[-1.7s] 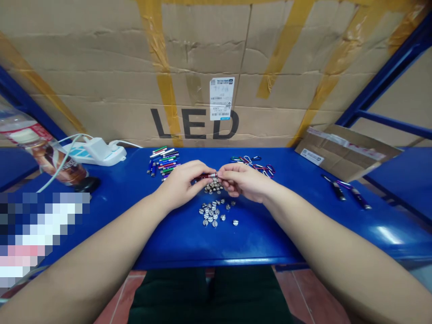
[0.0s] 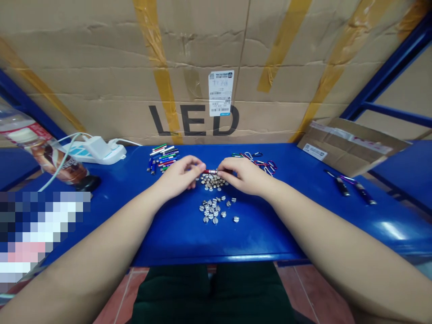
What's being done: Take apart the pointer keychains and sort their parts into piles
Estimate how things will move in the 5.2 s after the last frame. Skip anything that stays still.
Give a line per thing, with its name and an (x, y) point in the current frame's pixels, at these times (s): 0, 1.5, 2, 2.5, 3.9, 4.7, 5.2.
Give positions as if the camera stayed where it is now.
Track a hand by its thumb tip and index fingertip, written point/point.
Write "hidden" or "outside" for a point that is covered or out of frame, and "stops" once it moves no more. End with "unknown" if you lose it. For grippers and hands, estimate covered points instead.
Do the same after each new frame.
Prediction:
red laser pointer: (209, 172) (185, 169) (190, 174) (179, 184) hidden hidden hidden
black laser pointer: (342, 187) (342, 187) (342, 187) hidden (228, 182) (204, 168) (203, 171)
black carabiner clip: (330, 174) (330, 174) (330, 174) hidden (246, 169) (218, 168) (212, 167)
left hand: (209, 165)/(203, 170) (182, 167)/(182, 163) (183, 172)/(184, 169) (170, 186)/(168, 183) (218, 192)/(219, 178) (207, 173)/(193, 170) (205, 181)/(211, 165)
right hand: (219, 173)/(219, 177) (231, 192)/(225, 191) (231, 188)/(227, 186) (255, 166)/(254, 164) (234, 179)/(242, 167) (214, 178)/(217, 164) (208, 174)/(212, 169)

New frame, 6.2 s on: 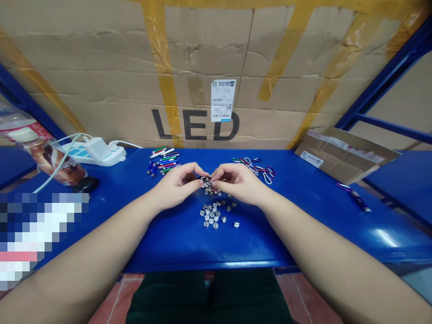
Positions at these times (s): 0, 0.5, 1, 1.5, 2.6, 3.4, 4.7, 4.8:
black carabiner clip: (211, 177) (217, 178) (215, 175) (218, 169) hidden hidden hidden hidden
left hand: (206, 184)/(206, 180) (211, 190)/(210, 182) (214, 187)/(208, 178) (209, 184)/(205, 169) (216, 182)/(214, 176) (213, 173)/(206, 188) (211, 178)/(207, 170) (211, 179)/(208, 172)
right hand: (211, 186)/(215, 184) (217, 180)/(224, 182) (215, 176)/(219, 186) (218, 171)/(227, 175) (212, 174)/(220, 182) (215, 180)/(218, 185) (219, 174)/(222, 180) (220, 174)/(222, 180)

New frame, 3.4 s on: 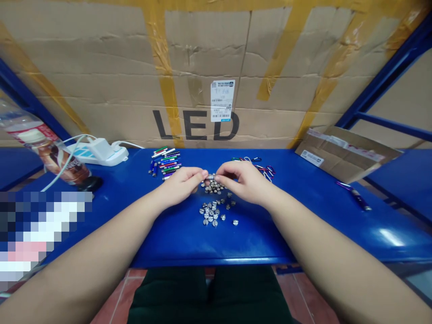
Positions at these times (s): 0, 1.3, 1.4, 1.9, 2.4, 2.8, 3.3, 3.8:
black laser pointer: (209, 176) (205, 173) (206, 173) (200, 176) (195, 165) (200, 173) (201, 172) (191, 187)
left hand: (212, 172)/(205, 186) (210, 177)/(207, 169) (209, 178)/(208, 171) (205, 177)/(204, 176) (199, 169)/(187, 170) (204, 180)/(198, 173) (201, 176)/(198, 172) (188, 191)/(190, 186)
right hand: (214, 178)/(217, 184) (218, 173)/(221, 178) (218, 173)/(221, 179) (224, 176)/(226, 180) (228, 175)/(233, 180) (229, 177)/(234, 181) (230, 177)/(234, 181) (241, 190)/(237, 190)

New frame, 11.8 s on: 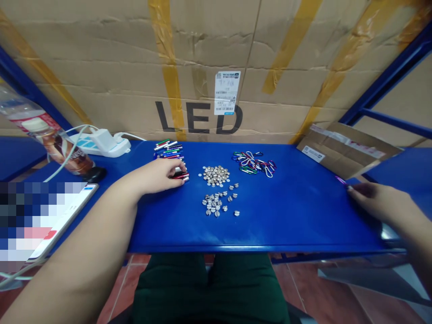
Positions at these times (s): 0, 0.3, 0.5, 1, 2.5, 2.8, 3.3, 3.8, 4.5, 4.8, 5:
purple laser pointer: hidden hidden (279, 184) (210, 179) (208, 188) (209, 191) (208, 192) (208, 189) (199, 173) (200, 175) (203, 172)
purple carabiner clip: hidden hidden (284, 161) (215, 173) (218, 172) (218, 170) (219, 169) (215, 167) (265, 154) (264, 161) hidden
left hand: (184, 181)/(185, 174) (192, 178)/(192, 175) (210, 188)/(211, 183) (215, 182)/(210, 175) (214, 180)/(215, 163) (215, 181)/(217, 167) (216, 182)/(217, 168) (216, 183)/(215, 166) (204, 164)/(206, 157) (205, 168)/(207, 159) (208, 172)/(208, 163)

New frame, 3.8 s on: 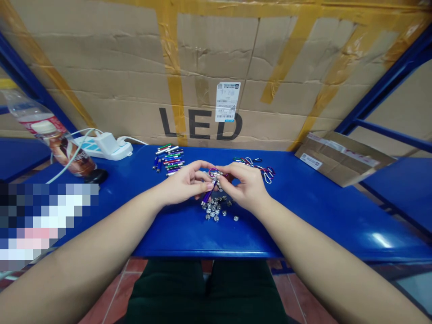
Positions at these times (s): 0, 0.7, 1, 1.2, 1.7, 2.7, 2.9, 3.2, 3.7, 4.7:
purple laser pointer: (209, 193) (199, 177) (201, 179) (204, 176) (211, 178) (210, 172) (210, 172) (210, 174) (203, 172) (203, 167)
purple carabiner clip: (215, 172) (264, 161) (263, 167) hidden hidden hidden hidden hidden hidden hidden
left hand: (216, 187)/(215, 171) (205, 168)/(207, 162) (206, 172)/(207, 164) (208, 177)/(209, 168) (215, 181)/(218, 178) (212, 176)/(210, 170) (210, 171)/(209, 172) (208, 162)/(202, 177) (211, 168)/(204, 174) (201, 177)/(195, 170)
right hand: (219, 175)/(213, 173) (256, 160)/(262, 156) (262, 168)/(266, 167) (254, 162)/(256, 162) (218, 177)/(225, 186) (222, 175)/(223, 181) (220, 176)/(222, 181) (217, 178)/(220, 182) (223, 177)/(225, 181) (246, 186)/(239, 186)

